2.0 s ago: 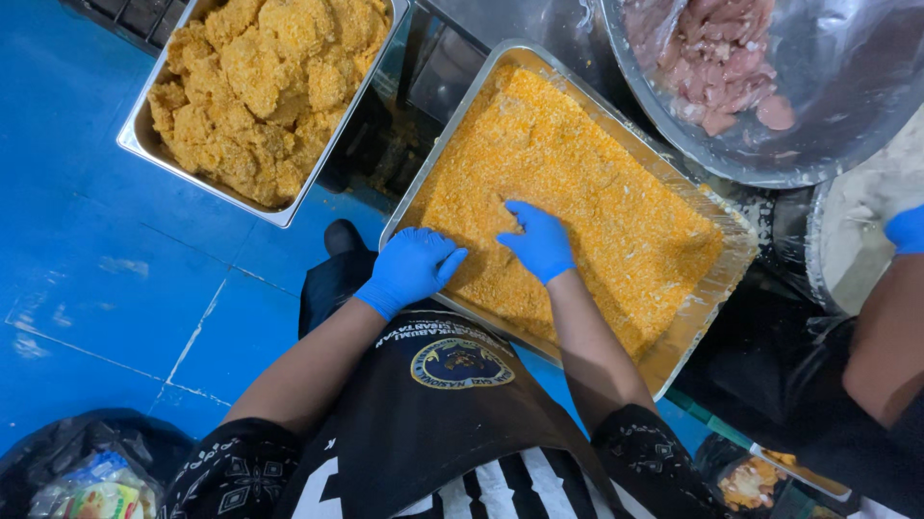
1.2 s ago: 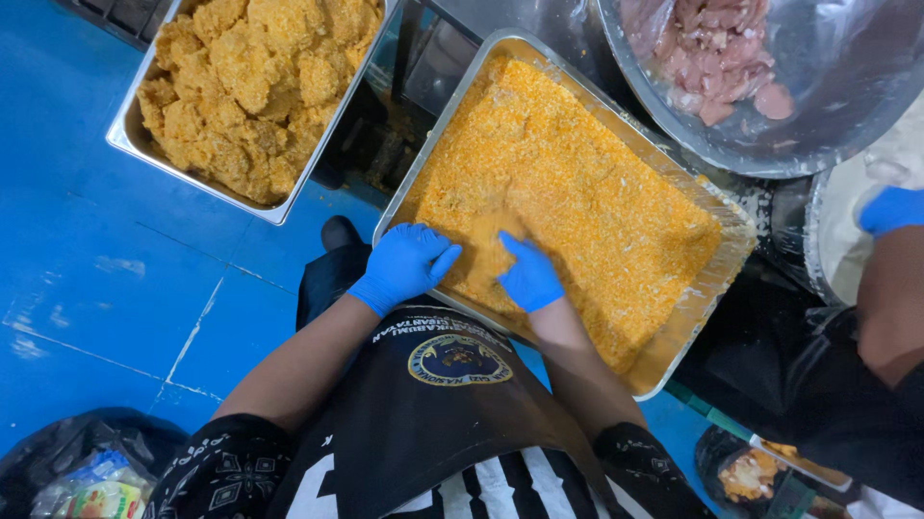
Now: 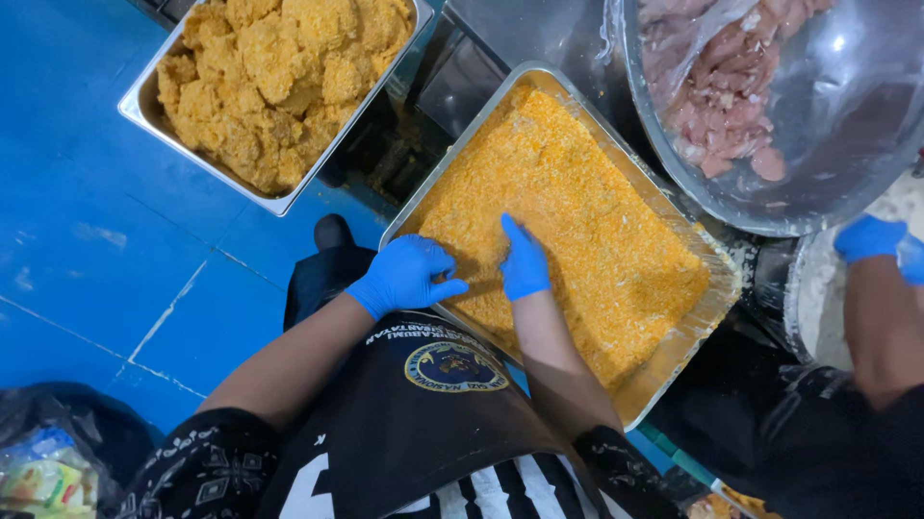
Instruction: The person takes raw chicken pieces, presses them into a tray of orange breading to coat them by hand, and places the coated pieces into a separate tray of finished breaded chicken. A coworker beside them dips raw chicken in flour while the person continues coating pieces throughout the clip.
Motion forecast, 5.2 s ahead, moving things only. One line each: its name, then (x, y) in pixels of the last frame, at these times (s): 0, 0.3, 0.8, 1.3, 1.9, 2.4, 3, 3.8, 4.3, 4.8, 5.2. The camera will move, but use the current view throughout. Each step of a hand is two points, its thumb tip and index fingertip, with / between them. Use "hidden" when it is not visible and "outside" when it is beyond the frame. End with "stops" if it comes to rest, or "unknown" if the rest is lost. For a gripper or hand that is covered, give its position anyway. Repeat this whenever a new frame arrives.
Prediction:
breaded chicken piece: (501, 228) (503, 205) (594, 230) (345, 35) hidden hidden hidden hidden hidden hidden hidden
breaded chicken piece: hidden hidden hidden hidden hidden hidden (527, 145) (493, 203) (497, 198) (501, 194) (518, 199)
left hand: (464, 291)/(439, 284) (466, 287)/(439, 282) (470, 291)/(449, 287) (447, 252)/(457, 262) (414, 258)/(423, 264) (455, 281)/(445, 273) (455, 267)/(438, 263) (443, 278)/(434, 270) (447, 277)/(436, 268) (454, 276)/(438, 269) (457, 277)/(440, 270)
right hand: (502, 210)/(505, 204) (504, 203)/(502, 191) (580, 237)/(583, 235) (335, 13)/(337, 0) (366, 60)/(363, 53) (499, 184)/(526, 129) (521, 164)/(528, 139) (495, 244)/(492, 235) (448, 205)/(490, 162) (491, 210)/(514, 170) (518, 196)/(535, 180)

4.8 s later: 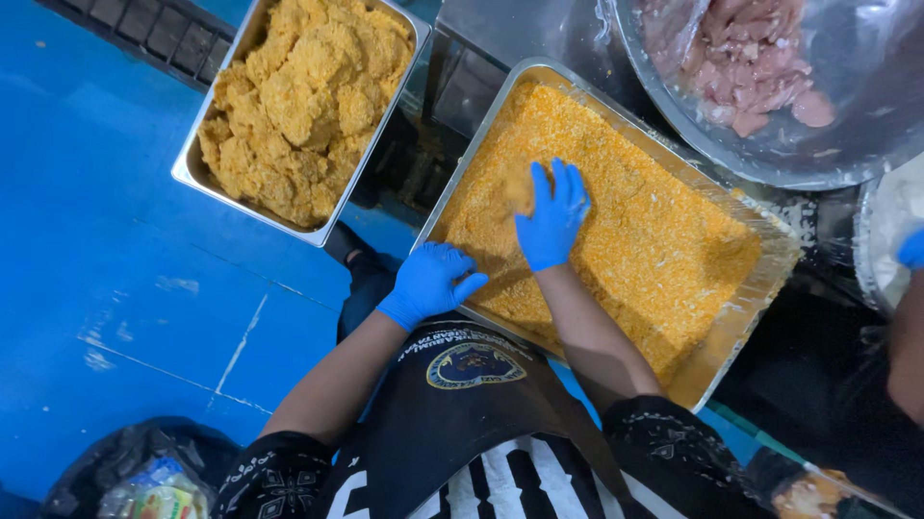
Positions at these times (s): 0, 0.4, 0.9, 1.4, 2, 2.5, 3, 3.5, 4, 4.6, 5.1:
breaded chicken piece: (523, 192) (541, 194) (520, 195) (528, 203) (537, 214) (525, 196) (597, 196) (382, 103) (294, 55) hidden hidden
left hand: (485, 280)/(469, 276) (487, 281)/(471, 277) (487, 285)/(470, 278) (481, 281)/(463, 278) (483, 281)/(464, 278) (491, 279)/(467, 279) (495, 290)/(474, 289) (469, 269)/(475, 274) (369, 259)/(383, 264) (473, 290)/(471, 287) (472, 287)/(462, 282)
right hand: (514, 210)/(531, 167) (538, 192)/(554, 173) (518, 246)/(518, 242) (476, 203)/(511, 152) (514, 201)/(537, 178) (509, 181)/(512, 172) (580, 201)/(584, 205) (365, 91)/(362, 74) (249, 49)/(256, 71) (502, 182)/(517, 157) (547, 155)/(547, 109)

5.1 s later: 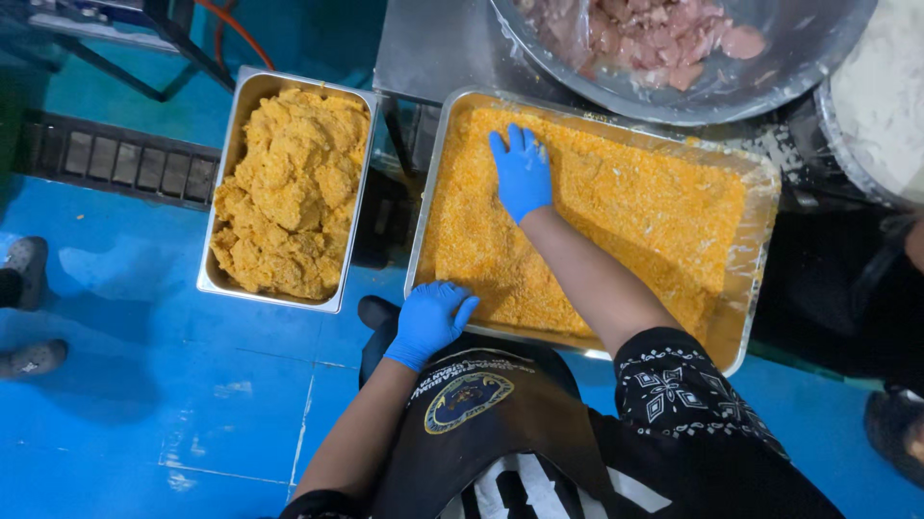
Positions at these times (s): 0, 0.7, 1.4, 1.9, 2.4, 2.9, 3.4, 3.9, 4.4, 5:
breaded chicken piece: hidden (531, 154) (485, 202) hidden hidden hidden hidden hidden hidden hidden
small crumb-covered scrap: hidden hidden hidden hidden hidden hidden (475, 256) (491, 241) (476, 248) (492, 263)
left hand: (475, 302)/(466, 300) (476, 298)/(465, 297) (473, 302)/(463, 304) (475, 299)/(462, 303) (475, 298)/(461, 303) (477, 312)/(464, 311) (477, 313)/(461, 311) (470, 326)/(461, 319) (463, 334)/(461, 324) (460, 335)/(460, 328)
right hand: (507, 165)/(492, 126) (514, 163)/(525, 139) (509, 249)/(504, 245) (459, 222)/(486, 172) (448, 233)/(466, 177) (464, 305)/(448, 286) (476, 264)/(469, 248) (495, 237)/(492, 232) (463, 242)/(469, 230) (496, 245)/(493, 232)

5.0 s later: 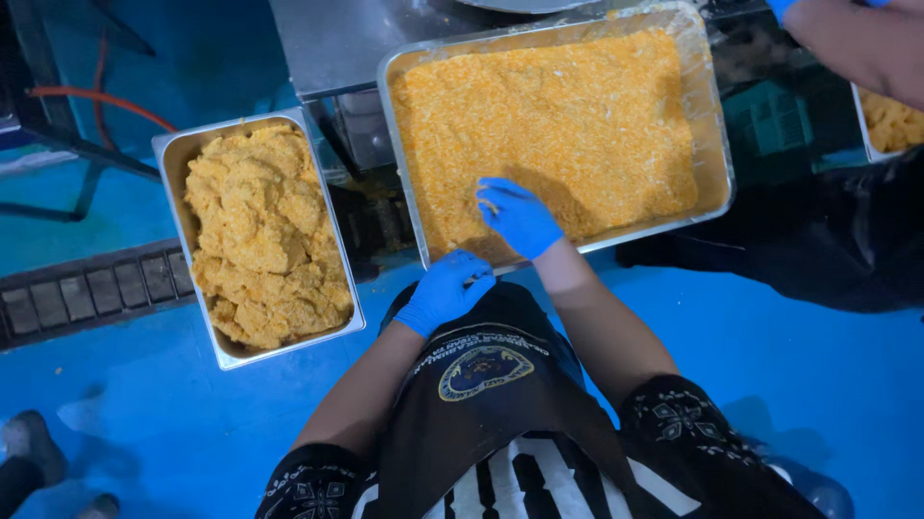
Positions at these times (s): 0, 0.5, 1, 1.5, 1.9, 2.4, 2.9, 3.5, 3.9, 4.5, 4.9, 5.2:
breaded chicken piece: hidden hidden hidden hidden hidden hidden hidden hidden hidden (461, 121) (445, 134) (440, 139)
small crumb-covered scrap: (488, 206) (655, 247) hidden hidden hidden hidden hidden hidden hidden hidden hidden hidden
left hand: (491, 282)/(488, 277) (489, 260)/(493, 267) (626, 273)/(616, 281) (646, 275)/(630, 283) (628, 272)/(612, 281) (571, 261)/(569, 269) (477, 224)/(465, 228) (487, 237)/(469, 247) (497, 244)/(473, 250) (497, 236)/(472, 247) (494, 241)/(469, 253) (497, 245)/(473, 250)
right hand: (484, 187)/(475, 177) (677, 230)/(661, 235) (677, 414)/(665, 412) outside (724, 291)/(715, 292) (582, 228)/(577, 227) (427, 133)/(413, 95) (393, 120)/(407, 49) (430, 176)/(435, 85) (435, 112)/(440, 85) (449, 117)/(454, 118) (477, 162)/(462, 164)

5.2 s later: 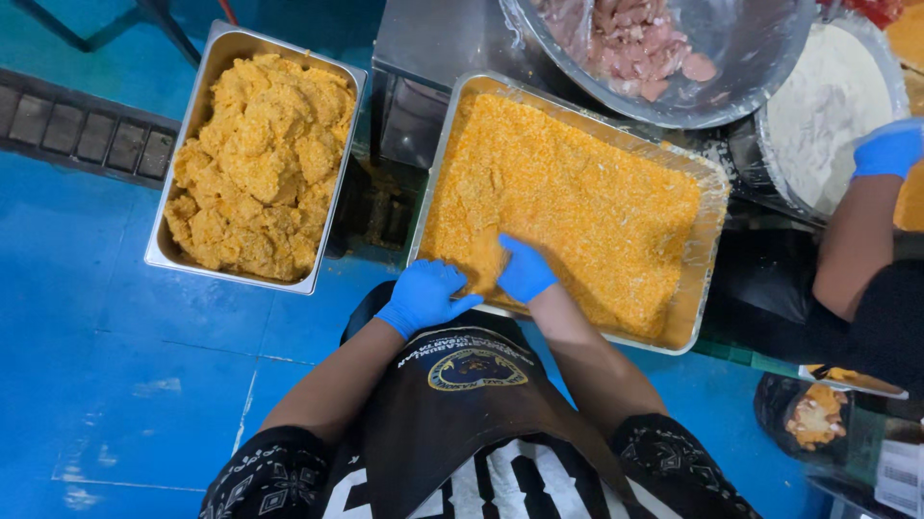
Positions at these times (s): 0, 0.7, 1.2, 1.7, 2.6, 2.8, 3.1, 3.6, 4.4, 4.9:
breaded chicken piece: (476, 185) (484, 210) (489, 228) (475, 202) (334, 170) (256, 227) (254, 263) hidden hidden hidden
left hand: (478, 303)/(454, 296) (480, 298)/(452, 296) (484, 297)/(457, 292) (480, 289)/(457, 285) (484, 281)/(461, 278) (489, 276)/(469, 273) (491, 271)/(473, 275) (483, 286)/(466, 287) (471, 291)/(449, 294) (470, 290)/(449, 295)
right hand: (498, 222)/(483, 216) (433, 208)/(454, 156) (485, 193)/(481, 193) (480, 178)/(474, 178) (343, 176)/(331, 162) (244, 245)/(243, 227) (245, 259)/(240, 241) (428, 192)/(426, 171) (545, 194)/(554, 155) (558, 177)/(577, 135)

